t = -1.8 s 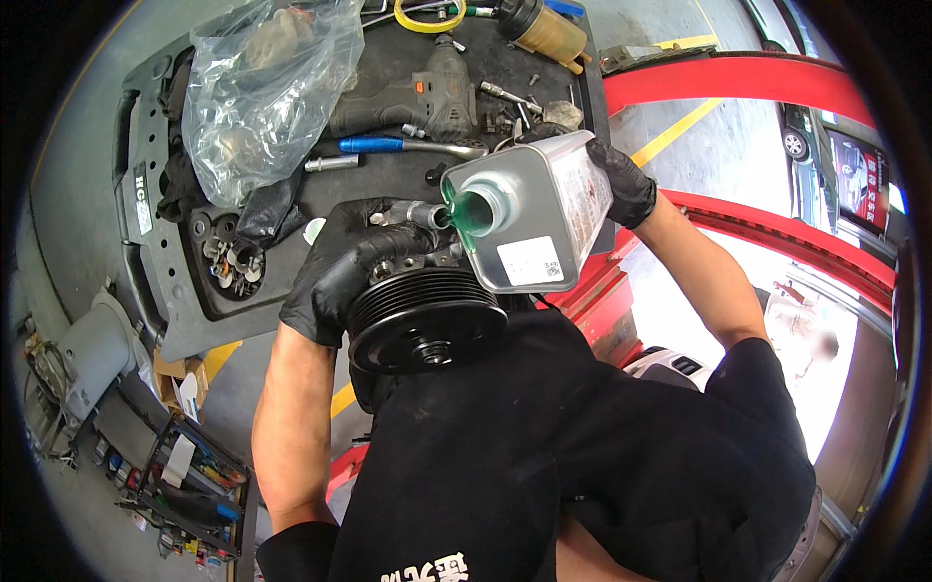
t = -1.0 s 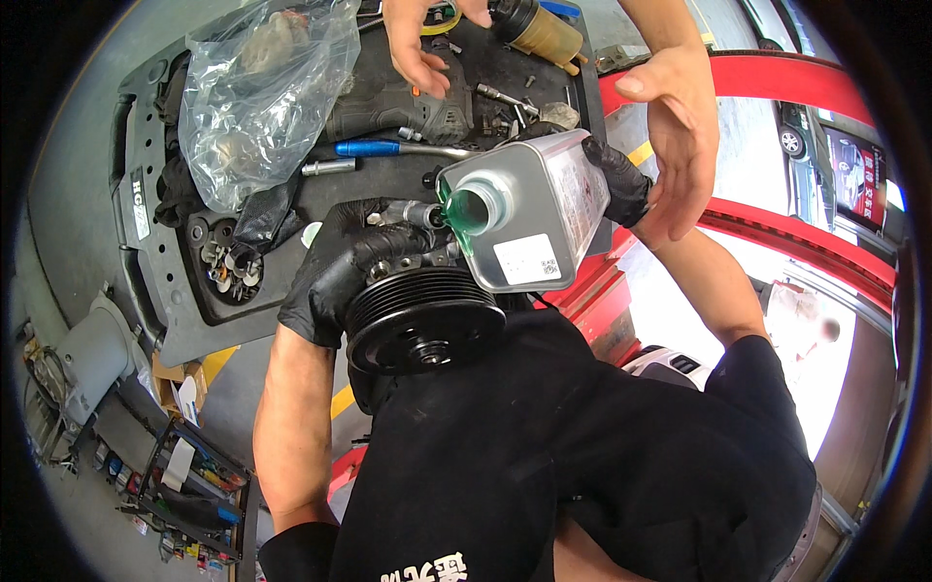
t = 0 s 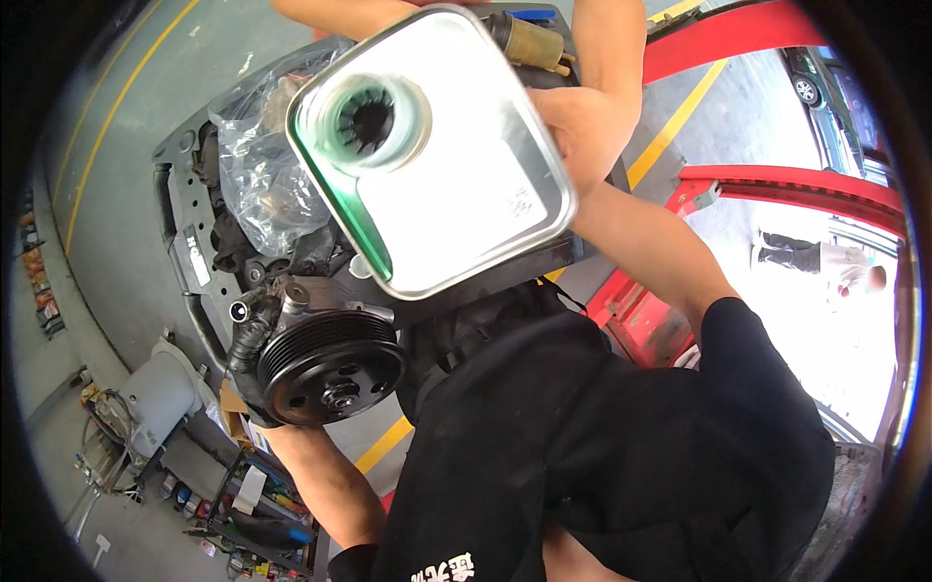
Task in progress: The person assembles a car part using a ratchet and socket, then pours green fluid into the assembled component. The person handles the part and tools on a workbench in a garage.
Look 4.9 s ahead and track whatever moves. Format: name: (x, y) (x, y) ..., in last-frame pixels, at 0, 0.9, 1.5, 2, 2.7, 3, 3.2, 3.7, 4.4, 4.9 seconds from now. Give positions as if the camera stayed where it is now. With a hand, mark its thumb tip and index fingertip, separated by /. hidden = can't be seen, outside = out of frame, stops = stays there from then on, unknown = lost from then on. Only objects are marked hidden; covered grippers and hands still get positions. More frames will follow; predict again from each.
power steering pump with black pulley: (326, 349) (280, 366) (271, 366) (272, 368) (285, 358) (307, 356) (338, 336) (415, 257) (456, 257) (460, 251)
silver metal fluid can: (434, 153) (686, 10) stops
dirty beige rag: (556, 128) (556, 128) (405, 243) (363, 252) (374, 251) (396, 244) (401, 249) hidden hidden (392, 228)
left hand: (259, 314)/(273, 288) (221, 356)/(240, 334) (207, 347)/(227, 326) (215, 341)/(234, 320) (238, 327)/(248, 309) (252, 312)/(271, 292) (280, 289)/(299, 269) (352, 223)/(369, 204) (438, 234)/(425, 210) (403, 253)/(377, 202)
right hand: (459, 110)/(418, 173) (380, 261)/(384, 241) (419, 231)/(414, 211) (367, 253)/(369, 245) (377, 234)/(372, 214) (412, 241)/(403, 211) (437, 245)/(437, 194) (423, 313)/(462, 196) (451, 305)/(476, 219) (464, 293)/(486, 206)

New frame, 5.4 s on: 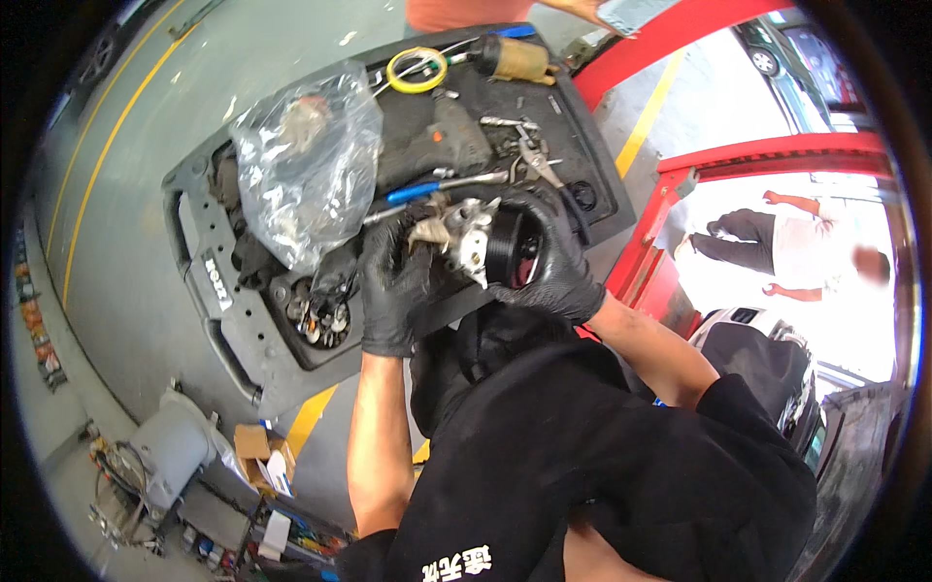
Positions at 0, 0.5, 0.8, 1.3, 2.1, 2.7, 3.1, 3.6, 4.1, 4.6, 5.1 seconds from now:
power steering pump with black pulley: (492, 243) (476, 239) (481, 236) (478, 239) (472, 239) (465, 247) (465, 245) (469, 246) (468, 243) stops
dirty beige rag: (430, 231) (417, 239) (417, 241) (416, 245) (408, 241) (405, 256) (389, 265) (413, 269) (373, 262) (413, 247) (416, 261)
left hand: (421, 240)/(421, 205) (409, 242)/(407, 211) (396, 246)/(410, 237) (415, 235)/(408, 214) (406, 255)/(405, 223) (410, 262)/(405, 240) (351, 253)/(350, 238) (441, 273)/(432, 247) (381, 276)/(375, 266) (430, 270)/(419, 257) (408, 266)/(391, 233)
right hand: (493, 281)/(508, 200) (483, 289)/(486, 195) (486, 283)/(487, 195) (488, 275)/(483, 192) (487, 280)/(478, 200) (484, 286)/(473, 207) (485, 283)/(476, 206) (483, 288)/(477, 204) (489, 283)/(479, 204) (492, 283)/(481, 205) (494, 281)/(484, 199)

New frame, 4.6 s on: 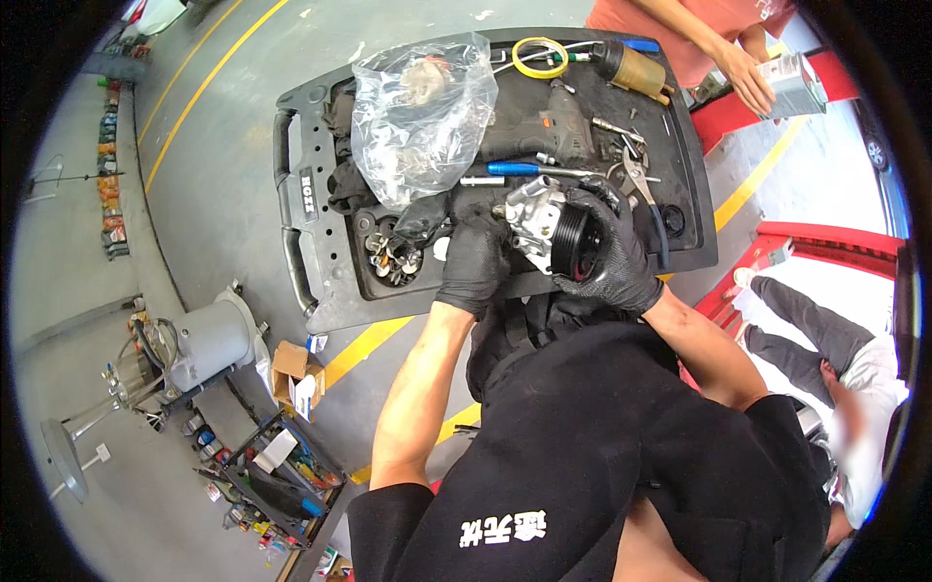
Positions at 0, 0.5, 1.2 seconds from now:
dirty beige rag: (499, 218) (496, 229) (504, 246)
left hand: (510, 245)/(503, 229) (489, 232)/(482, 198) (495, 215)/(493, 184)

